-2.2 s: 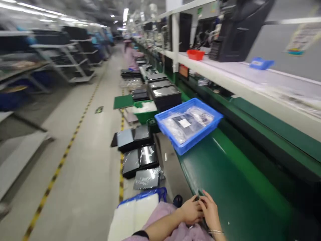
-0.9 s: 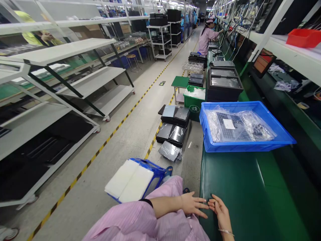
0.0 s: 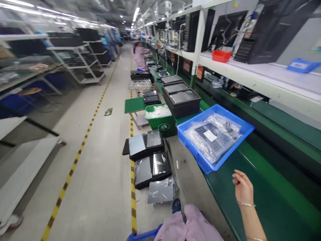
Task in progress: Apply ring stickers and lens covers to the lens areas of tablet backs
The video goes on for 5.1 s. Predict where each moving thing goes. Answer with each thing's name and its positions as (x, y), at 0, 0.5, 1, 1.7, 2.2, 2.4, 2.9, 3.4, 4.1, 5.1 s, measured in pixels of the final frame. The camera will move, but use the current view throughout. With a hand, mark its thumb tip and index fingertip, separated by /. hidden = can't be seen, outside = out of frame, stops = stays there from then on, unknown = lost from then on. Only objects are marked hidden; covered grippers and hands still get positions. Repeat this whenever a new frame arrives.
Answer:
blue plastic bin: (215, 137) (210, 134) (210, 133) (211, 129) stops
clear bag of black stickers with white label: (207, 139) (207, 139) (205, 135) (221, 124) (212, 130) (215, 131) (222, 127) (225, 132) (214, 128) (214, 129)
clear bag of black ring sticker sheets: hidden hidden hidden (210, 114) (210, 114) (210, 114) (210, 114) (210, 114) (207, 120) (206, 121)
right hand: (237, 175)/(235, 173) (212, 157)/(210, 155) (217, 156)/(214, 153) (206, 147)/(207, 140) (225, 131)/(222, 133) (228, 127)/(225, 128) (225, 136)/(239, 131) (237, 137)/(240, 139) (227, 130)/(229, 127) (227, 129)/(229, 127)

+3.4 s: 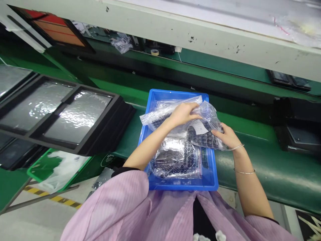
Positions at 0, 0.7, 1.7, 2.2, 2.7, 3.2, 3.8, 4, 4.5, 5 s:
clear bag of black stickers with white label: (191, 123) (176, 128) (176, 128) (176, 127) (177, 128) (176, 129) (175, 129) (176, 127) (171, 108) (169, 110)
clear bag of black ring sticker sheets: (177, 159) (173, 154) (171, 157) (174, 174) (175, 174) (175, 173) (174, 167) (166, 145) (176, 133) (183, 127)
left hand: (201, 118)/(199, 108) (169, 164)/(175, 166) (173, 164)/(174, 163) (173, 188)/(172, 191) (174, 192)/(177, 190) (171, 189)/(175, 185) (173, 181)/(173, 184) (171, 155)/(173, 158) (178, 125)/(176, 125) (175, 120)/(176, 120)
right hand: (211, 131)/(212, 126) (197, 130)/(195, 121) (196, 128)/(194, 120) (197, 129)/(195, 121) (196, 129)/(195, 121) (196, 129)/(195, 121) (195, 128)/(194, 120) (195, 127)/(194, 121) (191, 129)/(187, 119) (180, 156)/(180, 151)

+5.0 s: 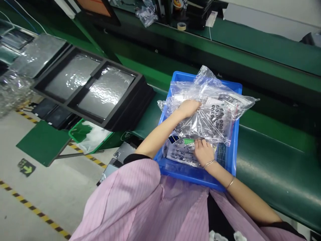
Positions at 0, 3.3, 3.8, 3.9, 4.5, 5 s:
clear bag of black stickers with white label: (190, 97) (206, 104) (213, 104) (214, 104) (224, 104) (239, 116)
clear bag of black ring sticker sheets: (208, 119) (215, 117) (220, 119) (221, 120) (228, 123) (239, 131)
clear zip bag with green and dark blue labels: (190, 149) (192, 139) (192, 143) (192, 144) (191, 149) (189, 150)
left hand: (196, 110)/(197, 110) (208, 117)/(210, 119) unknown
right hand: (195, 148)/(195, 142) (200, 147)/(203, 140) unknown

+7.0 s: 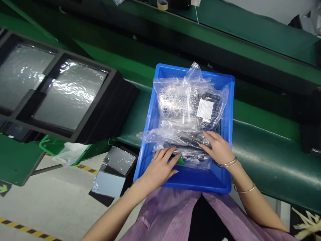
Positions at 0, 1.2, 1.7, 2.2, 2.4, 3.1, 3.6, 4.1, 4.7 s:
clear bag of black ring sticker sheets: (183, 138) (187, 134) (187, 134) (187, 128) (186, 128) (190, 135) (190, 132) (192, 127) (192, 135)
clear zip bag with green and dark blue labels: (187, 157) (183, 168) (184, 165) (184, 151) (184, 151) (184, 155) (184, 155) (185, 152) (187, 151)
left hand: (175, 168)/(181, 154) (156, 172)/(164, 172) (158, 168)/(165, 167) (163, 146)/(166, 145) (166, 141)/(169, 135) (179, 141)/(183, 138) (180, 138)/(184, 132) (182, 129)/(181, 121) (170, 157)/(167, 154)
right hand: (201, 144)/(200, 134) (206, 180)/(200, 171) (207, 173)/(202, 169) (200, 150)/(197, 137) (201, 150)/(197, 138) (204, 141)/(199, 134) (199, 126)/(199, 130) (189, 149)/(188, 135) (190, 145)/(188, 136)

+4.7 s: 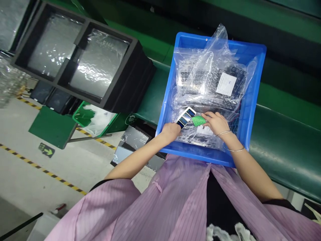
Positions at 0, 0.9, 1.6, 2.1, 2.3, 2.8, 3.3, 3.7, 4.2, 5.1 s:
clear zip bag with green and dark blue labels: (200, 129) (204, 129) (307, 149) outside outside outside outside outside outside outside
left hand: (182, 133)/(179, 131) (188, 131)/(185, 123) (285, 132)/(284, 117) outside outside outside outside outside outside outside
right hand: (203, 123)/(201, 115) (225, 128)/(216, 120) (310, 155)/(308, 131) outside outside outside outside outside outside outside

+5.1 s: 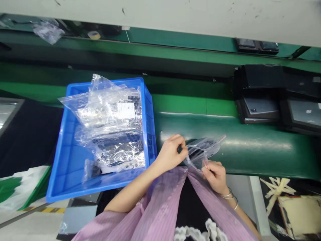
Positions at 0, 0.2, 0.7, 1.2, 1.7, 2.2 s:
clear zip bag with green and dark blue labels: (203, 151) (207, 149) (205, 149) (204, 142) (205, 142) (190, 146)
sheet of black lens covers: hidden hidden (198, 146) (184, 140) (163, 138) (147, 136)
left hand: (184, 149)/(184, 152) (194, 156)/(199, 157) (189, 146)/(190, 145) (178, 132)/(182, 135) (139, 117)/(141, 125) (121, 111)/(109, 107)
right hand: (202, 166)/(207, 181) (201, 167)/(206, 181) (202, 166)/(206, 175) (206, 151)/(201, 151) (207, 152)/(201, 153) (175, 166)/(183, 134)

